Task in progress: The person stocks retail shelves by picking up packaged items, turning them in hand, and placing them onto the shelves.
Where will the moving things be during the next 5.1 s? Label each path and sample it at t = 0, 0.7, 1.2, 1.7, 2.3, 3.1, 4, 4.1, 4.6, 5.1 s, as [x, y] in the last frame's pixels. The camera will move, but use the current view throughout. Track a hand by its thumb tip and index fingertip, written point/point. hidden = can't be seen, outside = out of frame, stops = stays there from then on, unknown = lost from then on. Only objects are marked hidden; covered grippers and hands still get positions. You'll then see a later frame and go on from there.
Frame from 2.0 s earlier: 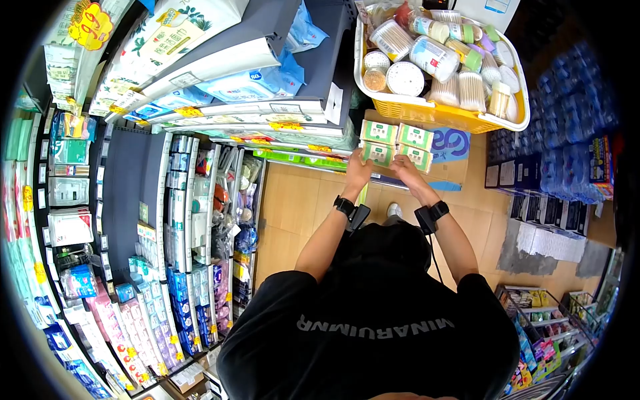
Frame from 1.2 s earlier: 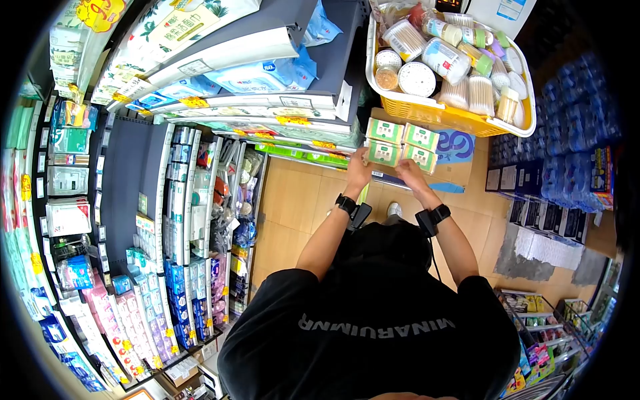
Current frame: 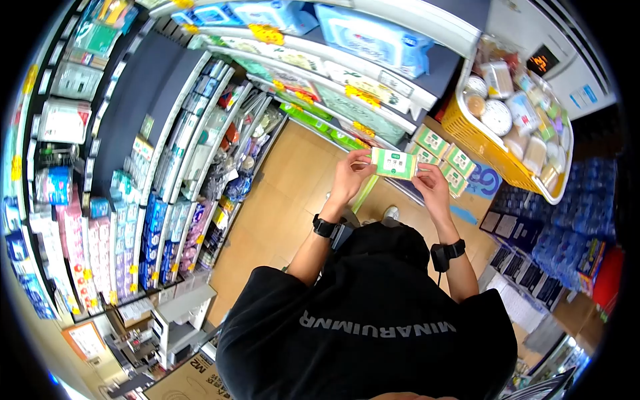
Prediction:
green and white toothpick pack: [394, 164] [255, 161] [191, 174] [183, 165] [189, 140] [191, 138] [193, 130] [195, 129] [201, 125] [197, 129]
left hand: [375, 168]/[370, 154] [235, 178]/[235, 170] [178, 192]/[180, 187] [170, 184]/[173, 179] [175, 162]/[178, 157] [182, 155]/[186, 148] [193, 144]/[195, 134] [195, 145]/[196, 135] [192, 151]/[181, 143] [189, 151]/[179, 143]
right hand: [413, 179]/[418, 166] [283, 160]/[279, 141] [208, 167]/[202, 150] [199, 154]/[194, 140] [204, 126]/[201, 114] [203, 124]/[195, 116] [201, 134]/[200, 123] [203, 128]/[201, 119] [211, 106]/[207, 99] [206, 118]/[200, 100]

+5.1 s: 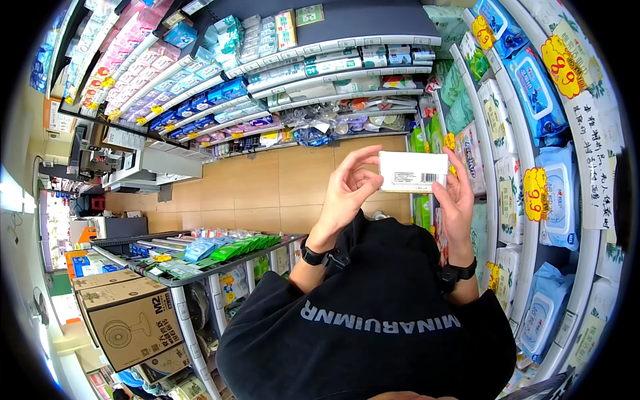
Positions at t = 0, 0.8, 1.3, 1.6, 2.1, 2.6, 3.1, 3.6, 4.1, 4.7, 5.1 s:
green and white toothpick pack: [413, 172] [413, 178] [411, 177] [410, 177] [408, 180] [410, 183] [415, 192] [404, 188] [409, 175] stops
left hand: [383, 181]/[378, 147] [381, 156]/[381, 157] [378, 150]/[379, 159] [377, 150]/[377, 163] [375, 154]/[376, 167] [376, 156]/[378, 162] [395, 177]/[399, 175] [396, 176]/[396, 172] [391, 184]/[392, 176] [383, 183]/[382, 181] [381, 184]/[383, 185]
right hand: [436, 183]/[447, 149] [434, 191]/[445, 156] [433, 192]/[443, 161] [432, 193]/[442, 162] [431, 197]/[440, 166] [432, 195]/[439, 168] [441, 188]/[441, 169] [422, 197]/[421, 178] [438, 184]/[438, 170] [438, 185]/[439, 175] [437, 188]/[437, 177]

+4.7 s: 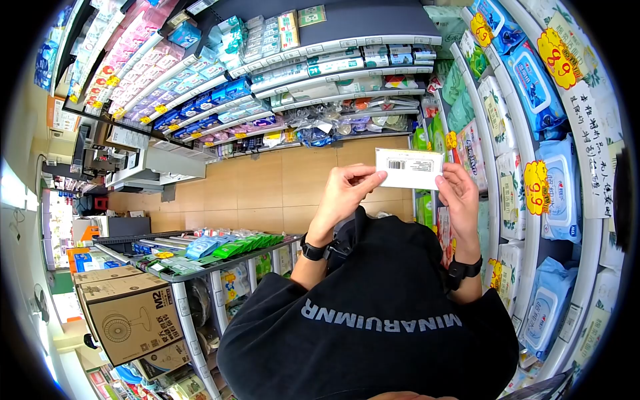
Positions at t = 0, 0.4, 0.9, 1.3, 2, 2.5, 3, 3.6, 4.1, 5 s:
green and white toothpick pack: [409, 169] [408, 170] [404, 177] [399, 172] [355, 132] [318, 56] [309, 30] [319, 27] [314, 27] [314, 28]
left hand: [383, 176]/[383, 174] [382, 177]/[383, 179] [366, 165]/[381, 168] [376, 178]/[373, 153] [332, 141]/[322, 127] [299, 63]/[294, 57] [289, 33]/[289, 32] [288, 30]/[292, 30] [283, 31]/[287, 31] [288, 35]/[293, 34]
right hand: [438, 178]/[439, 168] [437, 181]/[438, 171] [443, 178]/[436, 172] [432, 180]/[437, 156] [383, 141]/[386, 113] [339, 59]/[342, 41] [325, 29]/[329, 22] [330, 23]/[334, 20] [320, 27]/[328, 23] [317, 33]/[327, 23]

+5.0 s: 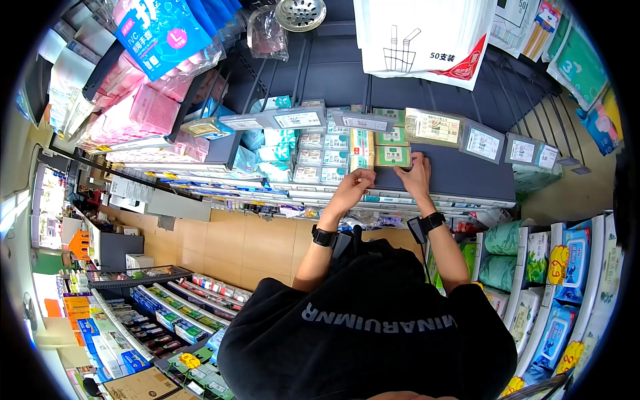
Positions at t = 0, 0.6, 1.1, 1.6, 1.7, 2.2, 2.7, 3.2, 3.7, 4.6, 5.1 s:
left hand: [369, 180]/[374, 177] [369, 182]/[374, 177] [367, 184]/[373, 180] [376, 198]/[380, 194] [378, 203]/[382, 199] [398, 254]/[402, 246] [413, 333]/[418, 325] [413, 373]/[417, 365] [399, 395]/[404, 388] outside outside
right hand: [396, 168]/[412, 157] [396, 167]/[413, 156] [399, 164]/[415, 156] [424, 194]/[415, 189] [431, 205]/[419, 198] [460, 275]/[451, 252] [456, 354]/[456, 335] [441, 392]/[446, 374] outside outside outside

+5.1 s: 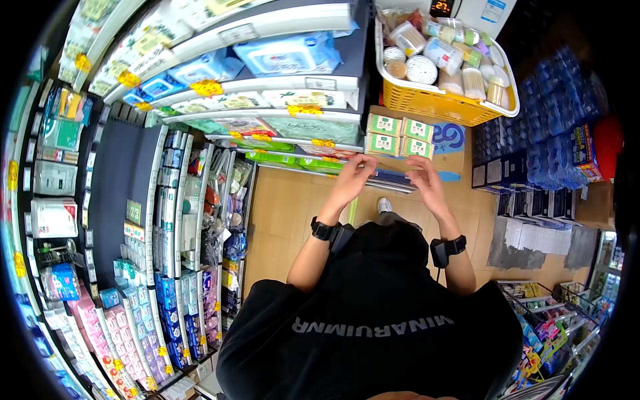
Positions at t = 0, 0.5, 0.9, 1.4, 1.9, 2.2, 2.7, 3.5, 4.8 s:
green and white toothpick pack: [417, 149] [417, 149] [419, 148] [418, 148] [421, 144] [421, 139] [388, 137] [224, 236] [163, 224]
left hand: [374, 163]/[376, 162] [403, 142]/[400, 138] [411, 148]/[402, 140] [409, 148]/[403, 141] [405, 141]/[400, 135] [403, 135]/[399, 130] [361, 139]/[360, 136] [208, 256]/[209, 253] [155, 240]/[158, 232]
right hand: [411, 175]/[410, 159] [436, 156]/[437, 151] [431, 156]/[434, 149] [431, 153]/[434, 147] [438, 148]/[441, 140] [441, 145]/[443, 133] [417, 141]/[416, 123] [237, 226]/[225, 209] [160, 212]/[151, 202]

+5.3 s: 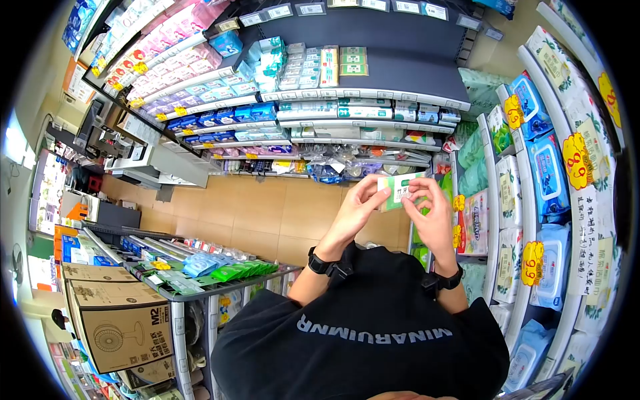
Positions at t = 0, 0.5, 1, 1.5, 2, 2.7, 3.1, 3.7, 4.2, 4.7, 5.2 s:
green and white toothpick pack: [401, 190] [409, 174] [422, 176] [419, 182] [416, 185] [414, 185] [412, 185] [419, 207] [409, 184] [409, 185] [404, 188]
left hand: [389, 191]/[391, 182] [399, 185]/[408, 176] [393, 183]/[389, 162] [394, 180]/[392, 155] [392, 165]/[394, 169] unknown
right hand: [406, 200]/[412, 184] [409, 196]/[416, 176] [447, 184]/[445, 172] [445, 187]/[442, 175] [441, 192]/[439, 179] unknown

